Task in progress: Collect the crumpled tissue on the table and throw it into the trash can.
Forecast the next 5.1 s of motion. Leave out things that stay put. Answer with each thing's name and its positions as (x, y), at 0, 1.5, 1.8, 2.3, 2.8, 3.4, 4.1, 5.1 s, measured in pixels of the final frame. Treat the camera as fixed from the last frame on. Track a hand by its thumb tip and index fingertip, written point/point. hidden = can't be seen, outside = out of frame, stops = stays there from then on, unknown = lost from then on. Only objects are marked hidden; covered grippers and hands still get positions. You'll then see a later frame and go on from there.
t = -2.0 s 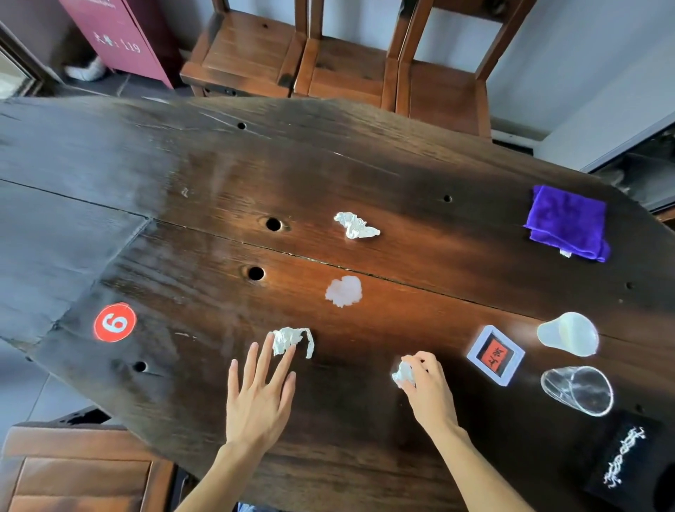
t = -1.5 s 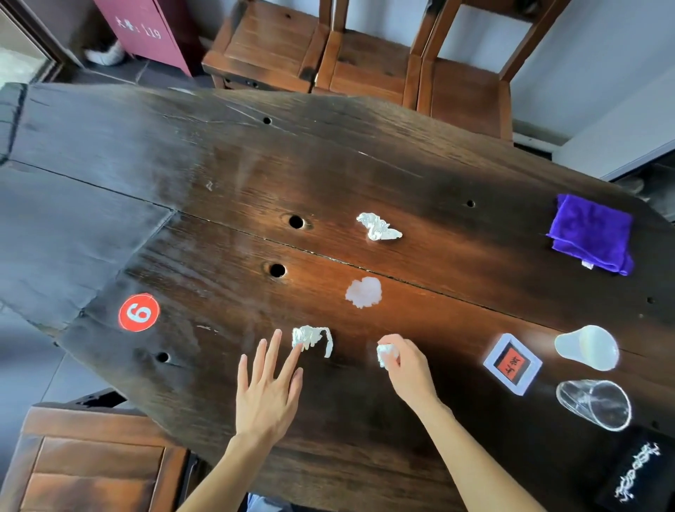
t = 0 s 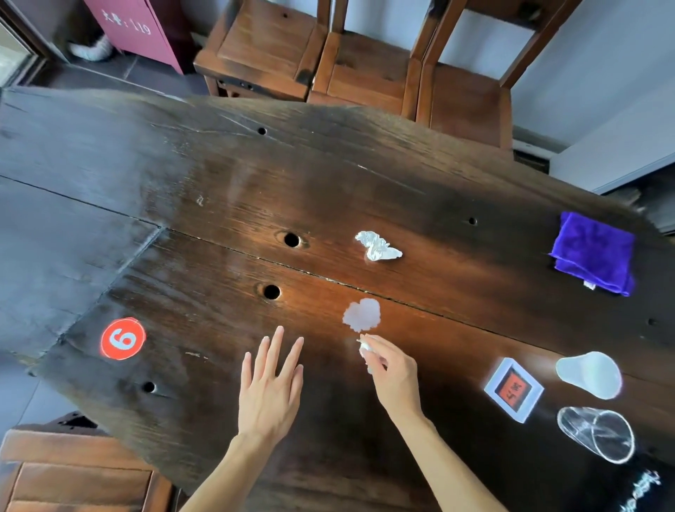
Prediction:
crumpled white tissue: (377, 247) (381, 263) (401, 283) (428, 368) (468, 479) outside outside outside
left hand: (298, 368)/(298, 343) (321, 329)/(318, 304) (330, 338)/(326, 302) (358, 409)/(354, 353) (383, 496)/(394, 433) outside outside outside
right hand: (364, 353)/(363, 337) (384, 276)/(388, 262) (404, 296)/(415, 274) (429, 397)/(443, 360) outside/(474, 484) outside outside outside

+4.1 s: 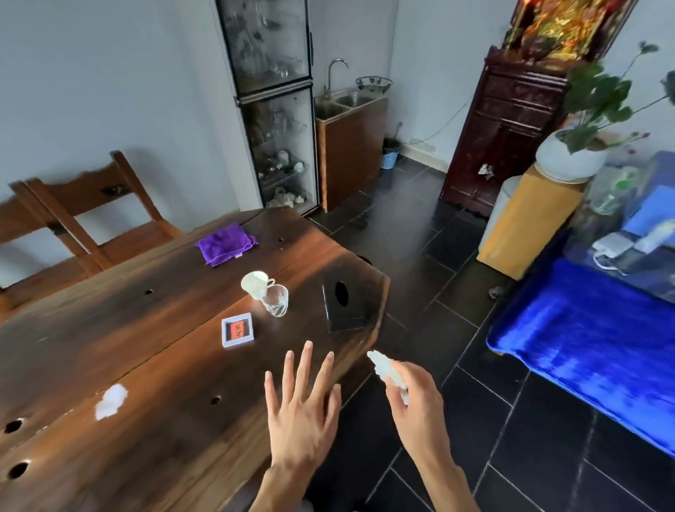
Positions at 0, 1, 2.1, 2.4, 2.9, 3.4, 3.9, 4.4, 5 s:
crumpled white tissue: (385, 369) (439, 342) (488, 262) (472, 236) (444, 197) (406, 173) (379, 194) (372, 229) (366, 266)
left hand: (334, 390)/(326, 358) (384, 332)/(387, 309) (474, 237)/(464, 230) (461, 218)/(452, 209) (439, 173)/(428, 175) (410, 164)/(397, 160) (391, 169)/(377, 169) (372, 213)/(360, 215) (361, 257)/(351, 256)
right hand: (384, 392)/(385, 371) (436, 339)/(439, 326) (512, 245)/(510, 234) (494, 215)/(490, 205) (462, 172)/(457, 164) (422, 150)/(421, 129) (396, 161)/(390, 159) (379, 202)/(373, 199) (368, 245)/(363, 243)

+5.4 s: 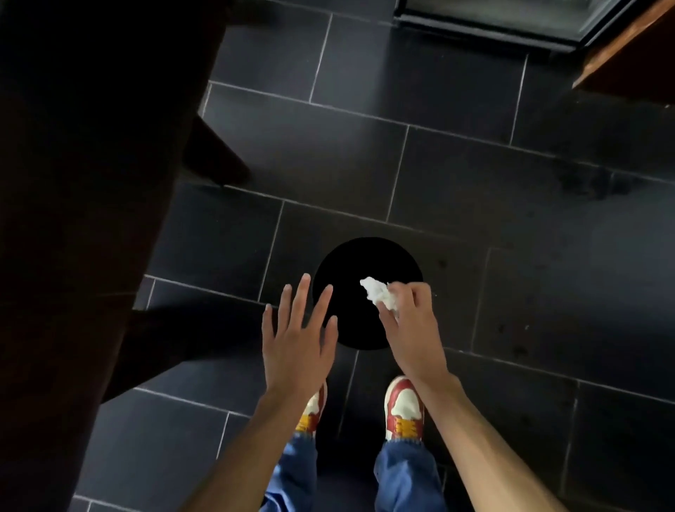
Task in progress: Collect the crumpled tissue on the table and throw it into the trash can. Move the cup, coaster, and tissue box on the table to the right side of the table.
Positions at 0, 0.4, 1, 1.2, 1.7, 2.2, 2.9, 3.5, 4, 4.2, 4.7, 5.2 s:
crumpled white tissue: (378, 292) (365, 286) (365, 286) (365, 286) (365, 286) (365, 286) (365, 286) hidden hidden hidden hidden hidden
left hand: (331, 321)/(325, 288) (335, 316)/(329, 286) (343, 353)/(333, 286) (374, 455)/(347, 318) unknown
right hand: (381, 307)/(388, 290) (375, 304)/(387, 283) (438, 352)/(454, 293) (535, 447)/(551, 319) unknown

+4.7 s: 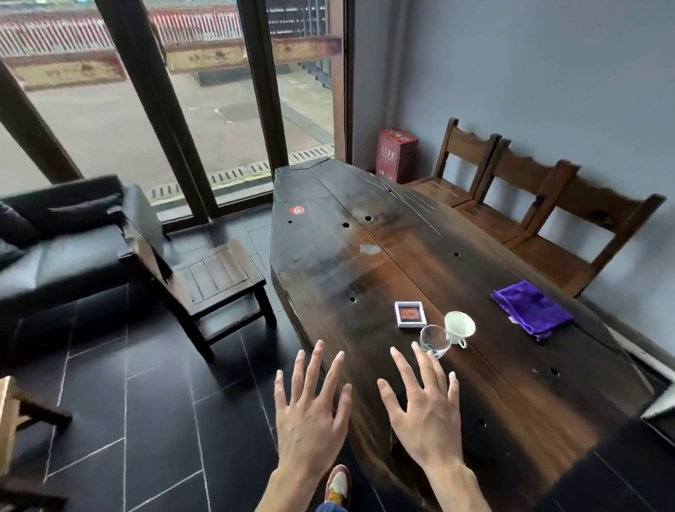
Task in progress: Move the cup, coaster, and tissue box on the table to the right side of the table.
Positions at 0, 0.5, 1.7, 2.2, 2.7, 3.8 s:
white paper cup: (459, 327) (459, 327) (459, 327) (459, 327) (457, 324) (548, 358)
left hand: (348, 389)/(341, 352) (369, 311)/(373, 293) (423, 274)/(426, 279) (449, 301)/(460, 295) (459, 309)/(469, 306) (455, 310)/(467, 306)
right hand: (382, 381)/(394, 350) (404, 315)/(421, 303) (435, 303)/(460, 306) (442, 315)/(475, 320) (438, 316)/(474, 313) (524, 350)/(567, 352)

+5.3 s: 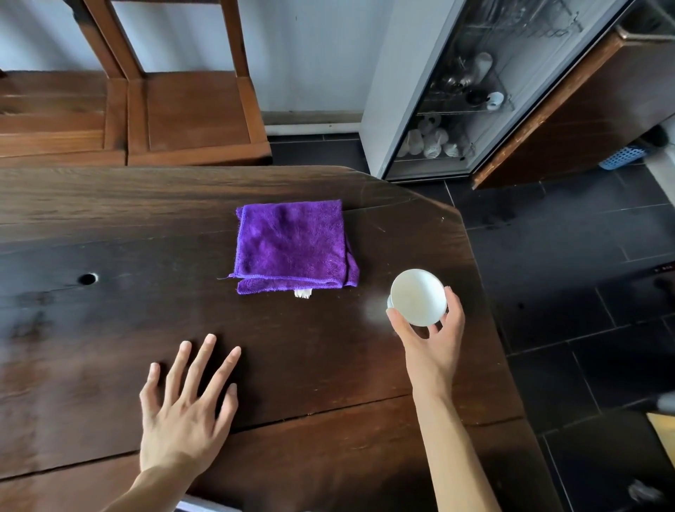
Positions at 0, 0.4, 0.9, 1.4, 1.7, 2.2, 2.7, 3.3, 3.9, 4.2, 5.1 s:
clear glass cup: outside outside outside outside outside outside outside (439, 483) (479, 508) outside outside
right hand: (388, 313)/(444, 285) (389, 320)/(442, 282) (387, 318)/(437, 281) (391, 341)/(452, 295) (359, 437)/(411, 368) outside/(332, 509) outside outside/(445, 476) outside/(494, 496) outside/(496, 502) outside/(493, 493)

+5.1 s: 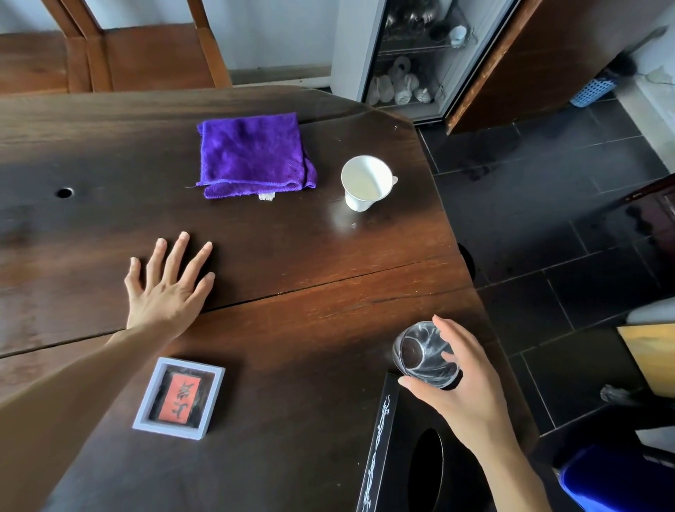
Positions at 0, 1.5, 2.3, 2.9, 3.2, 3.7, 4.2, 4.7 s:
square coaster with red center: (179, 398) (179, 398) (235, 324) (252, 293) (309, 270) (333, 263) (344, 270) (351, 265)
left hand: (206, 275)/(207, 244) (166, 291)/(170, 258) stops
right hand: (400, 387)/(431, 320) (162, 421)/(177, 337) (218, 356)/(236, 290) (230, 315)/(269, 258) (286, 287)/(332, 246) (307, 271)/(362, 246) (317, 286)/(370, 263) (322, 281)/(379, 257)

